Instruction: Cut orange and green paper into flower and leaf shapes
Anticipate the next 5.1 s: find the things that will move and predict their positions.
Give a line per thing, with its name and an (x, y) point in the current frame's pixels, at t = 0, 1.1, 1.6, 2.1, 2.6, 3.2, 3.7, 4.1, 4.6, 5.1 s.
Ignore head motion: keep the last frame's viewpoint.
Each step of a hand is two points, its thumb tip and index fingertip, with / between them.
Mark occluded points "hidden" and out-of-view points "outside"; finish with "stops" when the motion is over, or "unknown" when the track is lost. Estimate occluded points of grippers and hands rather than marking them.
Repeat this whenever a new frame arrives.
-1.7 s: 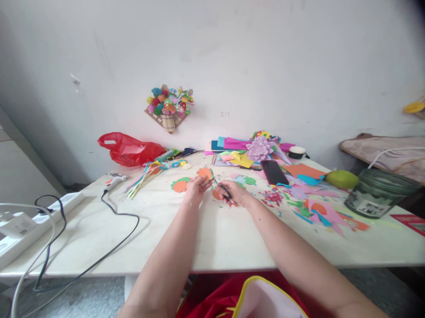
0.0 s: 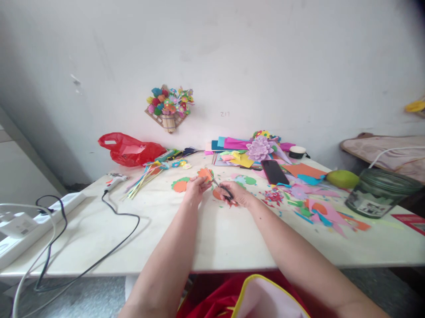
orange paper flower cutout: (206, 175) (206, 176) (208, 178) (210, 179) (211, 179) (209, 179) (209, 178) (209, 180) stops

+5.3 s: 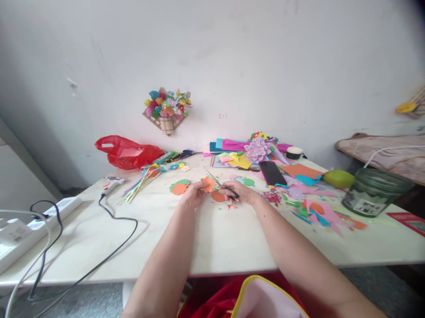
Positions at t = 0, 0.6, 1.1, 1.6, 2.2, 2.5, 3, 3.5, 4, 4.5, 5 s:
orange paper flower cutout: (208, 185) (208, 184) (208, 185) (210, 187) (215, 190) (214, 185) (204, 179) stops
left hand: (208, 186)/(206, 180) (208, 186)/(205, 180) (209, 186)/(205, 181) (212, 188)/(206, 186) (220, 192)/(214, 191) (217, 187)/(212, 185) (207, 180)/(200, 182) stops
right hand: (216, 193)/(223, 195) (219, 193)/(224, 195) (217, 192)/(223, 195) (217, 191)/(222, 188) (220, 188)/(221, 180) (217, 186)/(221, 181) (215, 190)/(222, 193) (213, 194)/(221, 196) stops

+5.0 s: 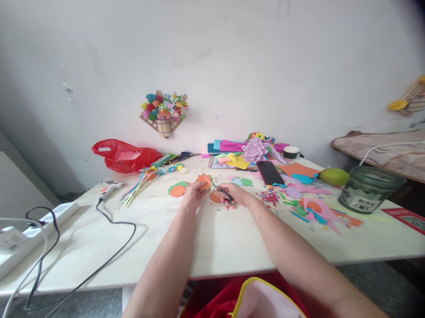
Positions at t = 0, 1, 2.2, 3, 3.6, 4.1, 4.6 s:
orange paper flower cutout: (204, 181) (206, 183) (208, 181) (209, 181) (210, 181) (209, 181) (214, 187)
black-handled scissors: (220, 192) (221, 190) (221, 188) (218, 189) (218, 188) (223, 183) (228, 179)
left hand: (205, 183)/(201, 182) (208, 182)/(202, 181) (209, 182)/(205, 180) (211, 182)/(208, 183) (211, 182)/(207, 184) (208, 183)/(205, 181) (215, 189)/(210, 189)
right hand: (213, 194)/(218, 196) (211, 192)/(217, 194) (210, 184)/(215, 190) (206, 185)/(213, 190) (205, 186)/(211, 191) (213, 181)/(218, 185) (221, 184)/(223, 177)

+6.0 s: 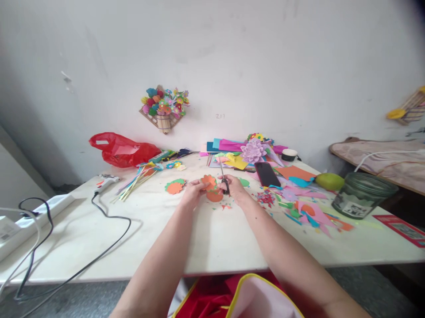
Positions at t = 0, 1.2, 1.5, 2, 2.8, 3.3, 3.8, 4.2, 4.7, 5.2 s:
orange paper flower cutout: (209, 183) (202, 177) stops
black-handled scissors: (224, 180) (214, 187) (214, 187) (214, 186) (213, 186) (213, 187) (213, 187) stops
left hand: (210, 184)/(203, 186) (204, 177)/(198, 180) (204, 177)/(198, 181) (205, 177)/(197, 181) (204, 177)/(198, 181) (204, 177)/(198, 182) (204, 179)/(198, 181) (204, 177)/(198, 181) (203, 178)/(195, 180) (203, 179)/(194, 182)
right hand: (215, 185)/(218, 180) (205, 183)/(210, 192) (204, 183)/(210, 191) (204, 183)/(209, 190) (204, 184)/(209, 190) (204, 185)/(208, 190) (203, 186)/(208, 191) (204, 187)/(209, 191) (206, 188)/(211, 191) (209, 187)/(215, 193)

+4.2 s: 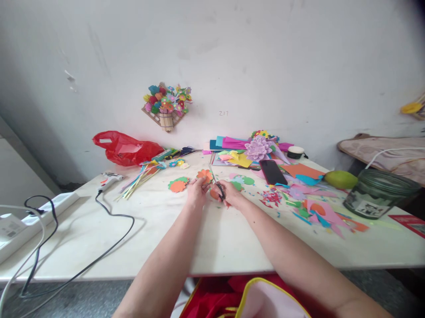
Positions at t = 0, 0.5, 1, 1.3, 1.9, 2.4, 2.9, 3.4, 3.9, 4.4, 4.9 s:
right hand: (208, 185)/(212, 189) (210, 186)/(215, 189) (213, 185)/(218, 191) (213, 188)/(220, 193) (214, 188)/(221, 193) (214, 188)/(222, 193) (214, 191)/(223, 195) (213, 193)/(222, 196) (214, 194)/(222, 195) (213, 192)/(220, 194) (212, 185)/(218, 190)

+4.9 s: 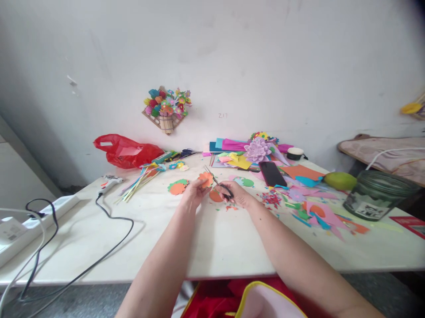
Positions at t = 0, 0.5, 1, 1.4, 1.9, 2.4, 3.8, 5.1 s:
black-handled scissors: (220, 185) (219, 187) (218, 187) (217, 187) (216, 188) (217, 189) (228, 180) (226, 192)
left hand: (206, 181)/(203, 178) (208, 180)/(205, 178) (209, 178)/(206, 178) (209, 179)/(207, 179) (208, 180)/(206, 181) (208, 179)/(204, 179) (216, 184)/(209, 184) (216, 183)/(210, 186)
right hand: (211, 187)/(218, 192) (210, 183)/(215, 191) (207, 183)/(212, 190) (205, 184)/(211, 190) (204, 186)/(210, 191) (203, 187)/(211, 191) (219, 182)/(223, 177) (226, 195)/(225, 191)

